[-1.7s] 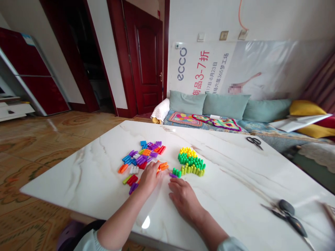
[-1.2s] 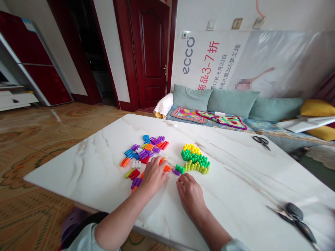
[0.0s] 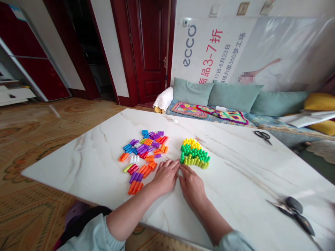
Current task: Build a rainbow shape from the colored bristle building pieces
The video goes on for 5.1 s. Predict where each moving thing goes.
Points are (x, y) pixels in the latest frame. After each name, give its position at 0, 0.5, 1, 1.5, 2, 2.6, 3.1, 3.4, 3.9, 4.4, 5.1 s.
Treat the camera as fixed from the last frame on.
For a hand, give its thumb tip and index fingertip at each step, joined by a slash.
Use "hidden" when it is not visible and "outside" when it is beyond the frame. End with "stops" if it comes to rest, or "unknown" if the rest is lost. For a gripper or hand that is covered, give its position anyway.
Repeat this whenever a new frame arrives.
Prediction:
orange bristle piece: (151, 161) (156, 162) (162, 163) (169, 164) (181, 171) (187, 167) (190, 173) (186, 170) (184, 162) stops
orange bristle piece: hidden hidden hidden (163, 169) (174, 176) (173, 173) (172, 174) (171, 173) (170, 172) (176, 174) (178, 181)
left hand: (177, 174)/(183, 163) (166, 174)/(170, 166) (155, 165)/(159, 158) (168, 160)/(169, 157) (178, 171)/(178, 165) (174, 169)/(176, 166) (172, 169)/(175, 167) (172, 168)/(175, 167) (171, 167)/(173, 165) (178, 177)/(178, 165) (149, 215)/(157, 175)
right hand: (183, 177)/(178, 166) (183, 177)/(180, 166) (183, 182)/(178, 175) (181, 178)/(179, 170) (180, 174)/(180, 175) (187, 170)/(187, 172) (192, 173)/(191, 173) (190, 170)/(191, 169) (183, 179)/(182, 179) (178, 180)/(178, 170) (184, 180)/(182, 175)

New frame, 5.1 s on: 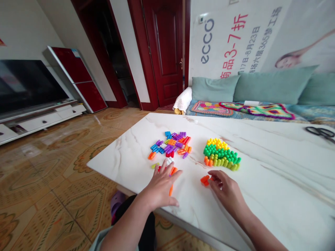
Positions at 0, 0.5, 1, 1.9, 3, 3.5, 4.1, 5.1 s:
orange bristle piece: (205, 181) (216, 179) (221, 178) (220, 174) (215, 164) stops
orange bristle piece: (174, 170) (174, 170) (185, 171) (203, 173) (211, 175) (218, 176) (217, 175) (209, 173)
left hand: (179, 208)/(183, 173) (183, 184)/(180, 165) (179, 162)/(182, 157) (197, 170)/(202, 168) (204, 172)/(201, 165) (207, 176)/(201, 162) (208, 178)/(202, 164) (206, 173)/(203, 167)
right hand: (211, 180)/(209, 175) (222, 178)/(218, 174) (224, 180)/(219, 179) (221, 179)/(217, 170) (212, 176)/(212, 170) (206, 179)/(207, 163) (207, 179)/(209, 163) (215, 180)/(212, 170)

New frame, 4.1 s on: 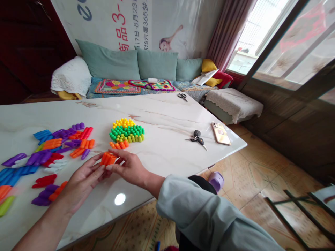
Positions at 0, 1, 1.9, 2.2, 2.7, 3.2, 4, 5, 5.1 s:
orange bristle piece: (108, 160) (107, 161) (131, 147) (131, 142) stops
orange bristle piece: (59, 191) (59, 191) (59, 191) (59, 191) (56, 194) (74, 171) (80, 165) (119, 157) (130, 148)
left hand: (107, 166)/(106, 153) (103, 163)/(105, 157) (87, 163)/(91, 159) (50, 163)/(56, 160) (56, 210)/(69, 182) (78, 175)/(80, 162) (85, 169)/(86, 157) (110, 167)/(115, 164) (106, 169)/(111, 164)
right hand: (102, 170)/(107, 150) (117, 163)/(112, 155) (134, 148)/(137, 151) (132, 156)/(128, 153) (131, 156)/(129, 155) (95, 205)/(78, 208) (96, 222)/(80, 203) (122, 157)/(121, 155) (133, 150)/(131, 147)

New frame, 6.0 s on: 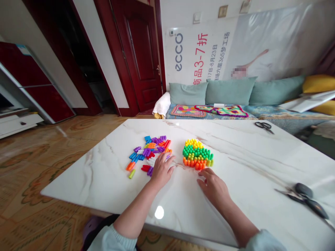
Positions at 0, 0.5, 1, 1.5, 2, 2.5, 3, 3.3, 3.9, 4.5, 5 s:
small purple bristle piece: (168, 158) (171, 161) (174, 166) (178, 173) (181, 174) (179, 176) (180, 175) (181, 174) (184, 178) (187, 177) (185, 179)
orange bristle piece: (168, 151) (171, 157) (171, 157) (189, 184) (193, 174) (192, 172) (192, 166) stops
orange bristle piece: hidden hidden (165, 168) (173, 187) hidden hidden hidden (173, 187) (167, 170) (163, 157) (170, 162)
left hand: (174, 167)/(176, 158) (170, 163)/(174, 164) (171, 155)/(168, 156) (190, 175)/(187, 173) (191, 177)/(192, 171) (184, 177)/(186, 178) (181, 176)/(190, 169) (180, 164)/(184, 163) (177, 161)/(181, 163) (155, 156)/(158, 152) (167, 166)/(172, 166)
right hand: (201, 180)/(198, 177) (200, 182)/(197, 178) (196, 179)/(193, 174) (190, 179)/(189, 177) (197, 170)/(197, 172) (197, 173)/(197, 173) (194, 181)/(189, 172) (189, 181)/(187, 174) (188, 182)/(185, 179) (191, 181)/(188, 178) (190, 182)/(187, 180)

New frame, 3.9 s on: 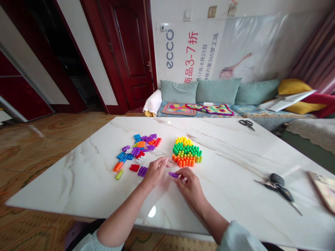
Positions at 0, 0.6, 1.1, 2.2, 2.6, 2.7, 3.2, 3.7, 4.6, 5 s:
small purple bristle piece: (174, 175) (176, 174) (175, 176) (165, 159) stops
orange bristle piece: (157, 168) (152, 155) (160, 159) (173, 178) (176, 174) (177, 173) (185, 170) (198, 170) (190, 168) (187, 165)
orange bristle piece: (119, 167) (119, 167) (119, 167) (123, 156) (125, 152) (139, 158) (161, 166) (165, 166) (173, 164) (177, 163)
left hand: (167, 159)/(170, 160) (144, 155)/(147, 151) (157, 164)/(162, 164) (123, 166)/(123, 159) (131, 152)/(131, 149) (140, 153)/(139, 150) (163, 163)/(162, 157) (167, 169)/(167, 163) (175, 175)/(178, 172) (174, 176)/(178, 169)
right hand: (177, 179)/(174, 176) (180, 177)/(178, 175) (180, 179)/(176, 177) (175, 180)/(174, 178) (178, 176)/(177, 172) (178, 174)/(178, 171) (189, 173)/(188, 172) (201, 173)/(199, 168) (190, 178)/(187, 175) (188, 179)/(186, 173)

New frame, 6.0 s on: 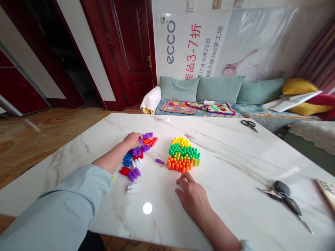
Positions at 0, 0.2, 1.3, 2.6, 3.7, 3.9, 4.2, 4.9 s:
orange bristle piece: hidden hidden hidden (156, 197) (155, 193) (158, 184) (160, 186) (167, 183)
orange bristle piece: (147, 142) (147, 142) (160, 149) (195, 170) (190, 170) stops
left hand: (139, 143)/(143, 139) (140, 140)/(145, 134) (160, 154)/(160, 148) (167, 179)/(169, 181) (165, 178)/(165, 175) (161, 179)/(163, 167) (164, 189)/(168, 170) (166, 183)/(168, 180)
right hand: (180, 189)/(177, 185) (180, 190)/(177, 185) (180, 190)/(177, 185) (197, 173)/(191, 171) (194, 179)/(192, 175) (192, 177)/(192, 179) (173, 192)/(169, 182) (176, 188)/(178, 191)

